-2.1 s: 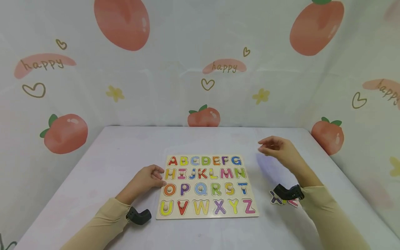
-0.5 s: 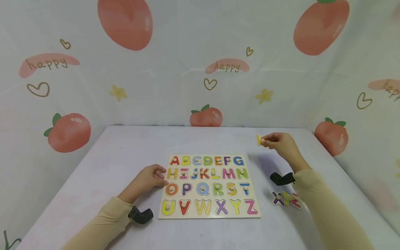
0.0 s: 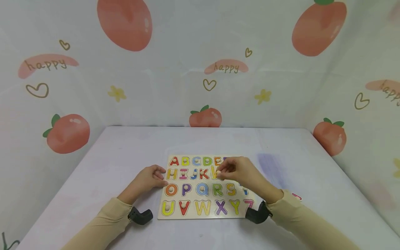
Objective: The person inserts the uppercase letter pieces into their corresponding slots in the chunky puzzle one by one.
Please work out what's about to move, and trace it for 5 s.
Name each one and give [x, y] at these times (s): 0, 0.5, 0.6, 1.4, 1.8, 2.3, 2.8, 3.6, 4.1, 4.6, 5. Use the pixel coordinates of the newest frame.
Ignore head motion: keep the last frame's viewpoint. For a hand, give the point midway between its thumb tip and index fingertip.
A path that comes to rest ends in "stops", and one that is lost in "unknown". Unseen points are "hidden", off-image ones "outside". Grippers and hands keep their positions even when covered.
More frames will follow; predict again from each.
yellow-orange letter W piece: [216, 172] [200, 205] stops
purple letter X piece: [277, 199] [277, 199] [277, 199] [277, 199] [277, 199] [277, 199] [277, 198] [263, 190] [224, 200] [221, 207] [221, 207]
right hand: [217, 177] [201, 207] [201, 209] [200, 212] [201, 208] [247, 185] [277, 196] [260, 192] [224, 202] [219, 209] [218, 210]

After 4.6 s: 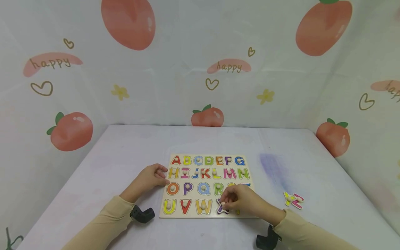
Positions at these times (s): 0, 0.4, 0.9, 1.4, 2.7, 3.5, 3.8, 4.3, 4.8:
yellow letter Y piece: [289, 198] [289, 198] [289, 198] hidden [286, 198] [238, 205] stops
right hand: [220, 208] [219, 209] [219, 209] [247, 192] [285, 200] [239, 207] [236, 210] [235, 210] [250, 201]

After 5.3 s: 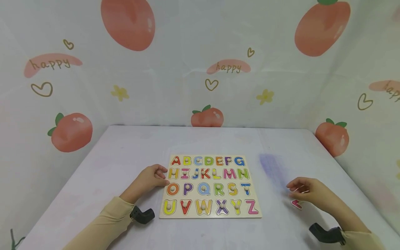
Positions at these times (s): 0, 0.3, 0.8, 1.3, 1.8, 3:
pink letter Z piece: [297, 203] [297, 201] [297, 202] [275, 192] [254, 203] hidden
right hand: [288, 195] [296, 199] [295, 202] [273, 194] [252, 205] unknown

